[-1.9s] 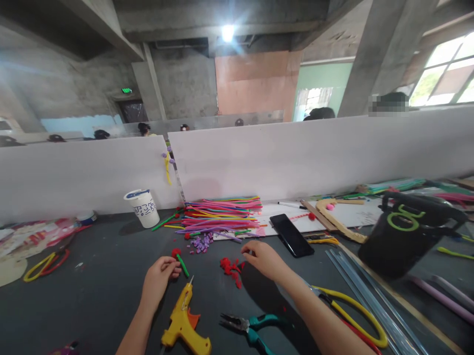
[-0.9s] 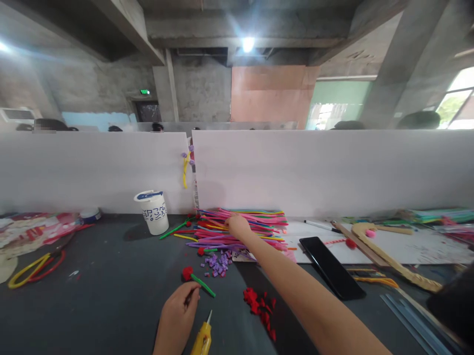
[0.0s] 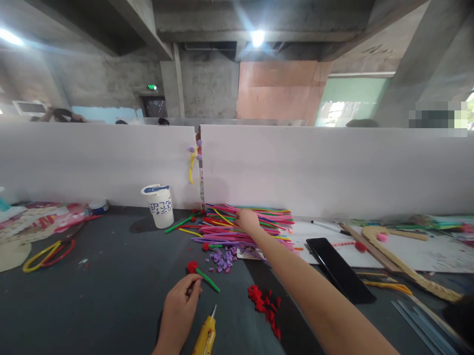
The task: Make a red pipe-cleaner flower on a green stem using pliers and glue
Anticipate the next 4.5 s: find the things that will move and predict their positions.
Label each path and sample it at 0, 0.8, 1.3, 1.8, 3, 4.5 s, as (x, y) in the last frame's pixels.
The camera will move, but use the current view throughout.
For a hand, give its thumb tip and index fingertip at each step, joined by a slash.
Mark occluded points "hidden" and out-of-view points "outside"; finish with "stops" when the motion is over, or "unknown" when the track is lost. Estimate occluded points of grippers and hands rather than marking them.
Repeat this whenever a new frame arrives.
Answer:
red pipe-cleaner flower with green stem: (199, 272) (199, 272) (199, 272) (199, 272) outside (252, 314)
long green pipe cleaner: hidden (241, 218) (279, 265) (224, 208) (245, 188) (241, 190)
left hand: (199, 280)/(204, 283) (192, 278)/(189, 267) (208, 291)/(214, 278) (204, 256)/(205, 253) (232, 257)/(228, 267) (247, 265)/(243, 274)
right hand: (235, 220)/(236, 214) (243, 224)/(242, 217) (268, 270)/(263, 268) (265, 287)/(259, 274) (260, 326)/(254, 329) outside/(249, 352)

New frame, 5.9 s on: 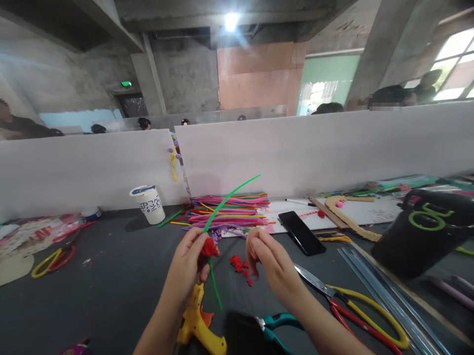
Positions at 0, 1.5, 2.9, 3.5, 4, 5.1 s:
red pipe-cleaner flower with green stem: (211, 261) (256, 231) hidden hidden (254, 249) (254, 249)
long green pipe cleaner: (228, 197) (199, 179) (307, 258) (291, 238) (292, 233) (302, 254)
left hand: (210, 234)/(209, 243) (198, 228)/(198, 231) (236, 258)/(235, 261) (242, 281)/(236, 284) (253, 282)/(248, 277) (247, 263)/(242, 265)
right hand: (251, 240)/(255, 261) (252, 245)/(250, 242) (244, 253)/(239, 256) (248, 271)/(242, 275) (254, 268)/(246, 270) (253, 260)/(243, 264)

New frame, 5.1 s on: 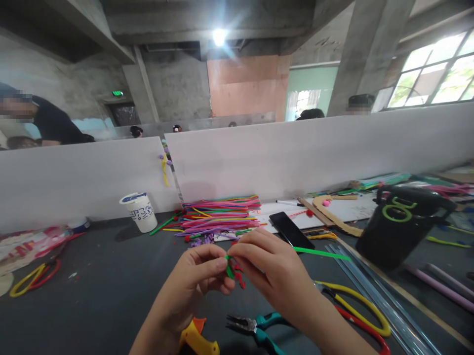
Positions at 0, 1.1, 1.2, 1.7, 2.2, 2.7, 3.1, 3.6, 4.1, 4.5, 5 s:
long green pipe cleaner: (281, 248) (273, 254) (279, 244) (287, 255) (301, 255) (280, 240) (272, 243) (259, 259) (267, 262) (268, 264) (268, 272)
left hand: (232, 260)/(228, 263) (239, 277)/(230, 282) (240, 277)/(232, 284) (237, 276)/(232, 286) (242, 275)/(239, 288) (241, 278)/(237, 277) (238, 271)/(235, 271) (225, 251)/(220, 245) (230, 248)/(226, 248) (226, 246)/(220, 244) (225, 247)/(219, 248)
right hand: (237, 257)/(229, 262) (244, 267)/(242, 279) (246, 267)/(244, 278) (248, 270)/(249, 282) (249, 268)/(248, 275) (244, 264)/(240, 268) (244, 258)/(240, 265) (236, 255)/(225, 256) (237, 248)/(233, 253) (236, 248)/(231, 254) (234, 250)/(230, 257)

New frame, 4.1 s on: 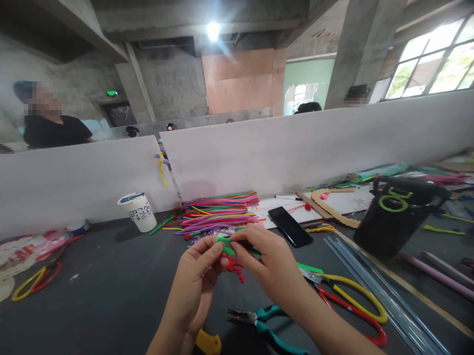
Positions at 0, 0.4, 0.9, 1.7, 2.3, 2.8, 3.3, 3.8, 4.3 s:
long green pipe cleaner: (263, 256) (265, 258) (264, 265) (275, 245) (269, 238) (269, 249) (272, 250) (257, 256) (223, 306)
left hand: (226, 244)/(222, 244) (223, 242)/(216, 240) (221, 243)/(216, 244) (226, 252)/(221, 256) (228, 259)/(223, 262) (227, 255)/(227, 264) (235, 264)/(233, 269) (219, 247)/(215, 253) (220, 258)/(217, 259)
right hand: (234, 243)/(230, 249) (233, 244)/(227, 249) (231, 246)/(227, 253) (236, 255)/(229, 255) (233, 258)/(233, 266) (236, 260)/(236, 266) (240, 258)/(236, 265) (235, 250)/(222, 252) (223, 265)/(221, 265)

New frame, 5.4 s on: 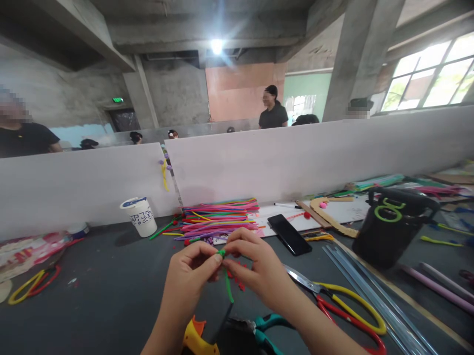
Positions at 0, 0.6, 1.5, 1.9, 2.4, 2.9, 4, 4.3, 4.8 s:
long green pipe cleaner: (227, 277) (220, 301) (183, 210) (217, 225) (215, 230) (239, 237) (250, 283) (253, 287) (224, 301)
left hand: (222, 258)/(219, 264) (220, 253)/(215, 257) (227, 269)/(227, 275) (232, 267)/(240, 277) (229, 269)/(227, 272) (250, 291)/(250, 291) (229, 259)/(225, 263) (228, 254)/(225, 255) (222, 253)/(217, 253)
right hand: (225, 261)/(222, 262) (222, 265)/(218, 270) (229, 263)/(231, 266) (233, 259)/(238, 247) (243, 256)/(240, 260) (250, 262)/(242, 277) (234, 259)/(230, 265) (233, 256)/(229, 262) (227, 265)/(220, 268)

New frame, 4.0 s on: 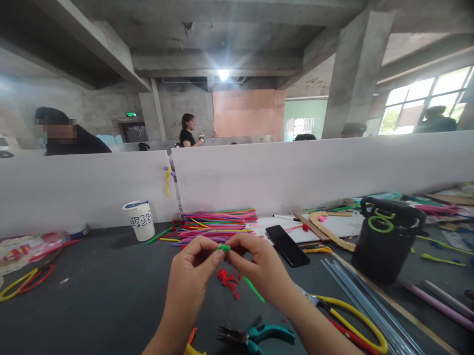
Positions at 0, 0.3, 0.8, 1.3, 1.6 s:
long green pipe cleaner: (243, 275) (245, 281) (217, 294) (200, 301) (208, 299)
right hand: (229, 253)/(224, 259) (228, 252)/(224, 258) (222, 260)/(215, 263) (219, 266)/(212, 265) (222, 260)/(216, 266)

